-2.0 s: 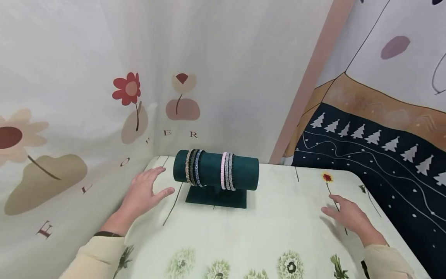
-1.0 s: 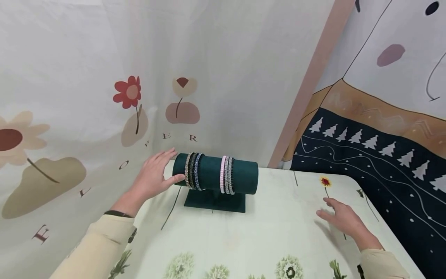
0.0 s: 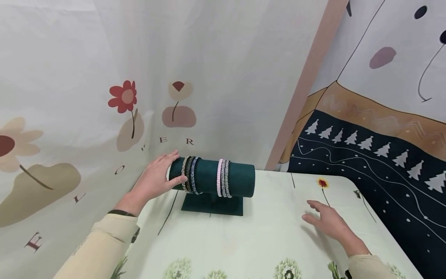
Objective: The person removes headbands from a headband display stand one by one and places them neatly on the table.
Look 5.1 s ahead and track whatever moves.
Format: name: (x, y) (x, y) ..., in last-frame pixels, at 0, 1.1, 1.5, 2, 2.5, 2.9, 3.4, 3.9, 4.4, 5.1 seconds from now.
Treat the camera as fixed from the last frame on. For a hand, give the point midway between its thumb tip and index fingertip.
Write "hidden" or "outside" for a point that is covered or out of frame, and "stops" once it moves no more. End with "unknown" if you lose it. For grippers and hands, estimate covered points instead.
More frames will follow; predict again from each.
right hand: (300, 210) (291, 211) (288, 208) (280, 198) (244, 168) (224, 172) (220, 172) unknown

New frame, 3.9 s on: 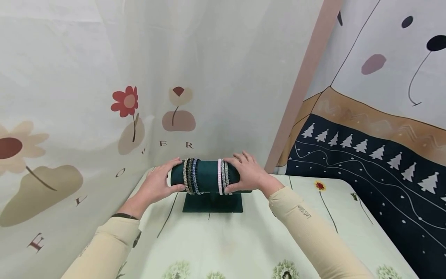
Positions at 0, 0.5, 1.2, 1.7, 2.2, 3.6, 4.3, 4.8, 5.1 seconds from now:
silver rhinestone headband: (227, 176) (227, 176) (228, 175) (229, 175) (229, 175) (242, 175) (249, 174) (243, 174) (243, 174)

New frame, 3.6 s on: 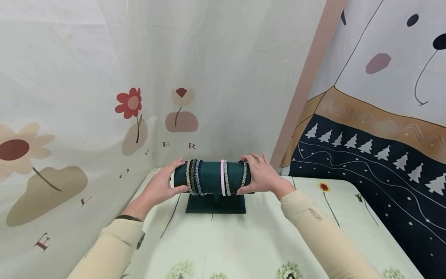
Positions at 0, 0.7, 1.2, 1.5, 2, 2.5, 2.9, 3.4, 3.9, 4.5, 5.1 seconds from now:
silver rhinestone headband: (245, 175) (251, 175) (246, 175) (246, 175) (249, 176) (252, 176) (253, 176) (254, 177) (253, 177) (255, 178) (263, 180)
right hand: (234, 175) (240, 174) (237, 177) (237, 177) (239, 176) (242, 175) (244, 177) (247, 174) (247, 172) (250, 173) (257, 173)

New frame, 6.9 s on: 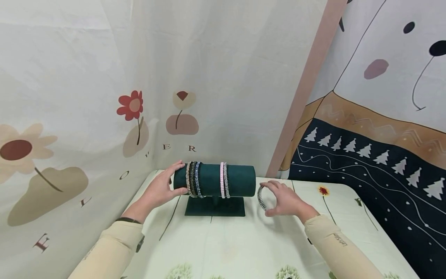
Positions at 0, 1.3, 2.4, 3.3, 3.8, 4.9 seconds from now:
silver rhinestone headband: (263, 198) (259, 212) (258, 212) (259, 211) (263, 210) (263, 210)
right hand: (257, 199) (247, 215) (250, 216) (249, 215) (249, 200) (287, 192)

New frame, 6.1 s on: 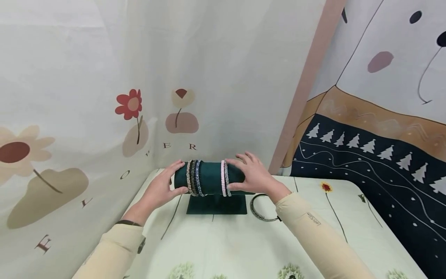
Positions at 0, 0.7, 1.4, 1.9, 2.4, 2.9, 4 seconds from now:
silver rhinestone headband: (226, 177) (228, 178) (236, 178) (243, 178) (249, 177) stops

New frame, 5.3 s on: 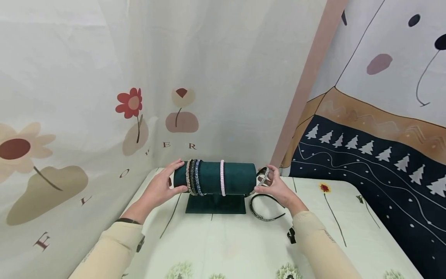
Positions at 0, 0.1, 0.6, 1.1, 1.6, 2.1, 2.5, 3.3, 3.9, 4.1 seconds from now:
silver rhinestone headband: (263, 177) (266, 178) (290, 184) (299, 188) (302, 191) (301, 199) (297, 208) (296, 209) (302, 210) (302, 210)
right hand: (256, 176) (260, 177) (286, 178) (291, 187) (296, 193) (297, 201) (292, 210) (289, 211) (287, 197) (287, 193)

